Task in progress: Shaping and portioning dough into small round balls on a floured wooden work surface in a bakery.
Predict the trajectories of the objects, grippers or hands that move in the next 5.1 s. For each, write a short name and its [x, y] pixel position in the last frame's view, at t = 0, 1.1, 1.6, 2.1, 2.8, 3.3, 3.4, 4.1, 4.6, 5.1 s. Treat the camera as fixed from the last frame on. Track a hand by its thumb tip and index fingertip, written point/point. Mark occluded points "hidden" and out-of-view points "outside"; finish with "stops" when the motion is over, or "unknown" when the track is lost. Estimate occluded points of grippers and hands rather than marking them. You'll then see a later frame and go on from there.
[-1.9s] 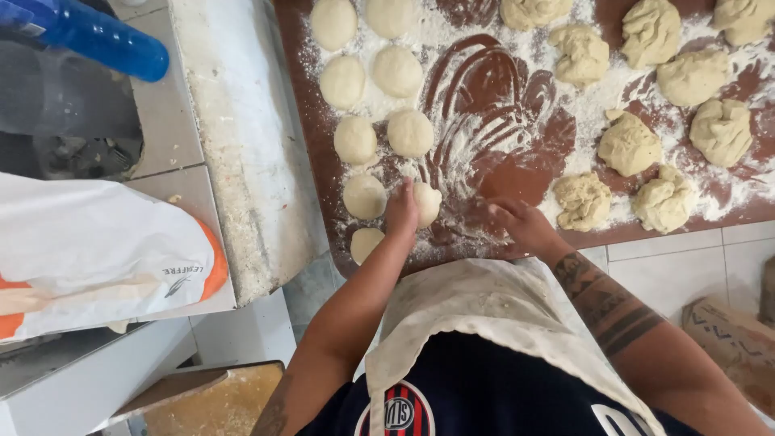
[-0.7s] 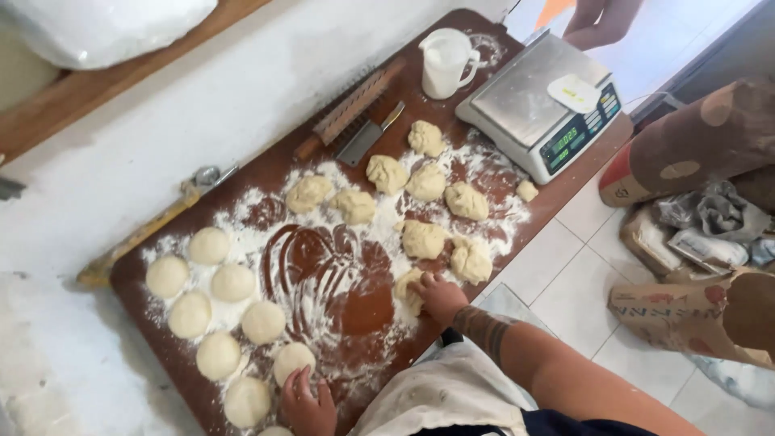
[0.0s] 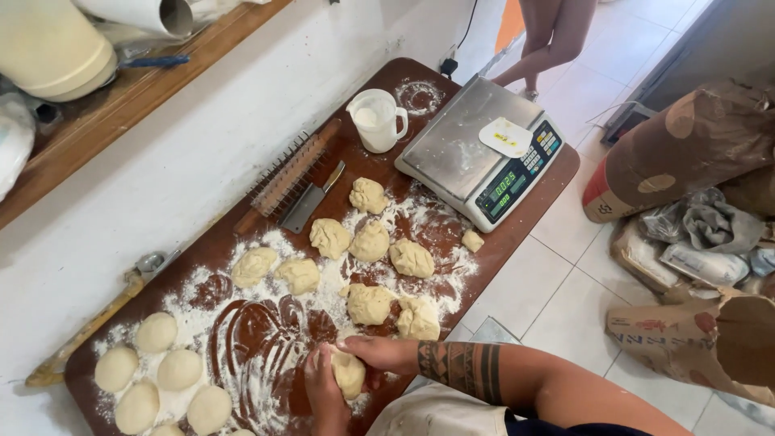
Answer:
pale dough portion: [346, 373] [290, 411] [279, 432] [281, 430] outside outside outside [323, 414] [335, 400] [323, 410]
left hand: [323, 347]/[327, 345] [268, 379]/[289, 380] [263, 407]/[286, 392] [292, 423]/[287, 406] [297, 429]/[300, 416] outside/[308, 422] [288, 432]/[305, 419] [344, 391]/[338, 383] [368, 381]/[368, 377] [361, 383]/[355, 378]
right hand: [339, 344]/[343, 366] [301, 384]/[295, 361] [290, 402]/[290, 393] [296, 399]/[310, 384] [300, 401]/[289, 421] [309, 391]/[293, 433] [309, 386]/[295, 432] [333, 363]/[313, 390] [344, 356]/[326, 393] [335, 365]/[317, 399]

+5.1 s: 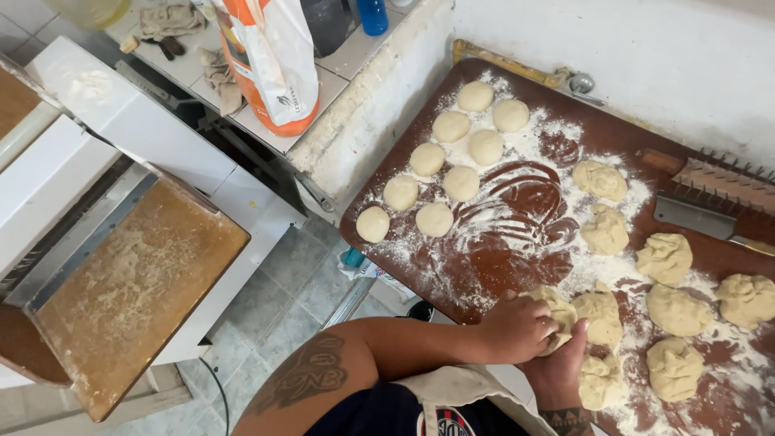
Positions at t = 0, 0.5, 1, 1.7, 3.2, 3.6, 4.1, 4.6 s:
pale dough portion: [551, 319] [510, 290] [518, 292] [508, 290] [505, 293] [493, 241] [496, 249] [499, 257]
left hand: [556, 341]/[549, 330] [492, 259]/[492, 266] [352, 76]/[356, 65] [340, 75]/[337, 69] [360, 39]/[348, 47] [499, 218]/[506, 224] [503, 225]/[500, 245] [523, 220]/[518, 228]
right hand: [584, 318]/[526, 296] [535, 284]/[516, 272] [541, 286]/[536, 284] [476, 304]/[531, 290] [532, 294]/[515, 283] [516, 252]/[508, 249] [489, 249]/[516, 249] [527, 255]/[512, 255]

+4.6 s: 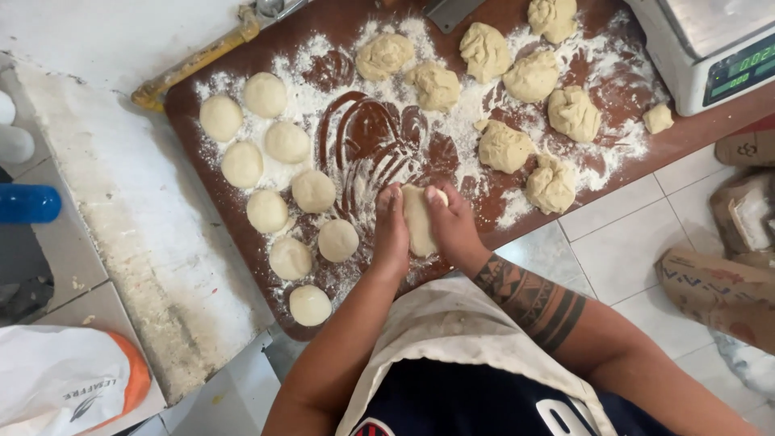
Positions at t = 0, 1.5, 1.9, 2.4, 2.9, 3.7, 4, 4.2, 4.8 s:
pale dough portion: [419, 219] [412, 218] [367, 240] [369, 238] [365, 243] [421, 217] [415, 234] [397, 223] [401, 217]
left hand: [399, 187]/[401, 183] [398, 191]/[409, 195] [347, 215]/[354, 220] [345, 213]/[360, 213] [340, 217]/[350, 220] [399, 196]/[411, 188] [387, 207]/[402, 202] [377, 194]/[389, 198] [383, 187]/[397, 195]
right hand: [430, 187]/[421, 198] [425, 217]/[419, 200] [639, 162]/[623, 197] outside outside [424, 195]/[417, 200] [414, 202]/[401, 215] [418, 194]/[415, 184] [427, 191]/[414, 188]

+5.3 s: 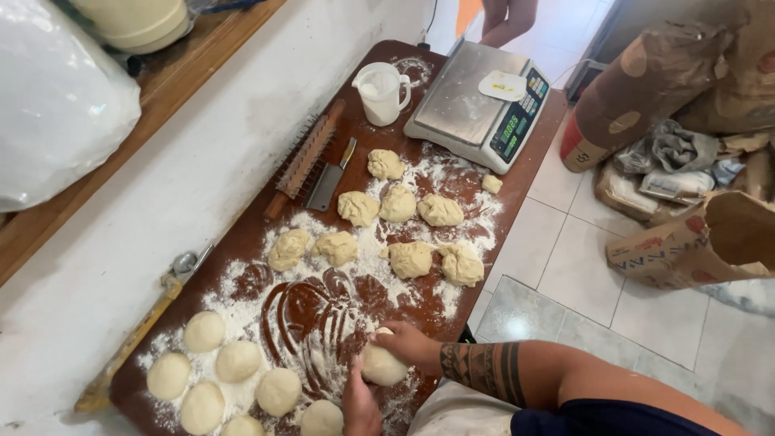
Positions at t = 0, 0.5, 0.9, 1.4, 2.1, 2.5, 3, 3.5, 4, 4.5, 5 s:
pale dough portion: [383, 361] [389, 364] [390, 363] [368, 375] [387, 368] [374, 355] [376, 392] [403, 366] [385, 376] [393, 375] [390, 385]
left hand: [351, 358]/[368, 356] [363, 374]/[369, 367] [357, 379]/[368, 369] [340, 357]/[348, 360] [357, 354]/[375, 355] [350, 347]/[358, 349] [340, 385]/[358, 375] [334, 372]/[353, 360] [325, 381]/[355, 350] [347, 379]/[369, 356] [344, 394]/[359, 361]
right hand: [372, 336]/[373, 339] [379, 335]/[380, 344] [380, 330]/[378, 344] [358, 344]/[352, 374] [362, 340]/[371, 364] [363, 332]/[364, 342] [357, 386]/[359, 390] [386, 377]/[400, 369] [365, 381]/[377, 368] [380, 372]/[391, 356] [381, 391]/[382, 368]

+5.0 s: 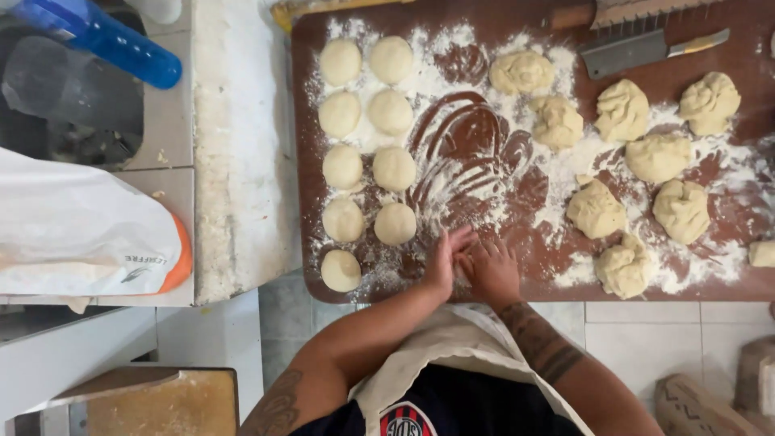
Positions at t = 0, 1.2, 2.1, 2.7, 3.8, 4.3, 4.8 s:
pale dough portion: [467, 264] [466, 246] [476, 269] [468, 266] [394, 271] [398, 268] [400, 274]
pale dough portion: [625, 266] [625, 266] [625, 266] [625, 266] [625, 266] [632, 261] [638, 250]
left hand: [438, 231]/[467, 223] [443, 223]/[476, 221] [476, 227]/[492, 233] [461, 221]/[470, 221] [404, 281]/[390, 253] [415, 284]/[404, 255] [468, 271]/[460, 239]
right hand: [456, 258]/[472, 247] [455, 245]/[469, 238] [467, 254]/[479, 252] [469, 252]/[474, 257] [494, 287]/[493, 279] [578, 287]/[602, 267] [654, 250]/[652, 242]

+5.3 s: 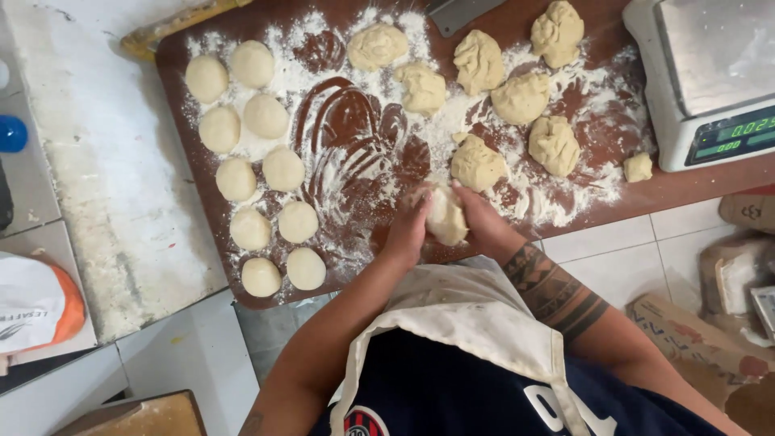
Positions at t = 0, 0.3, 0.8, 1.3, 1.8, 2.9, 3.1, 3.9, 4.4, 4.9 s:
pale dough portion: [444, 213] [420, 202] [412, 198] [410, 200] [413, 180] [375, 192] [381, 162] [382, 178] [375, 189] [394, 186]
left hand: [435, 189]/[429, 184] [412, 178]/[401, 183] [388, 168]/[397, 170] [382, 170]/[383, 179] [396, 169]/[382, 168] [360, 177]/[367, 180] [331, 186]/[333, 179] [362, 173]/[360, 176] [350, 165]/[363, 178] [351, 183]/[361, 188]
right hand: [428, 168]/[435, 188] [415, 188]/[422, 177] [401, 170]/[405, 169] [405, 190]/[400, 184] [417, 163]/[410, 173] [366, 173]/[366, 178] [381, 167]/[383, 148] [375, 166]/[375, 161] [386, 158]/[385, 156] [378, 186]/[388, 196]

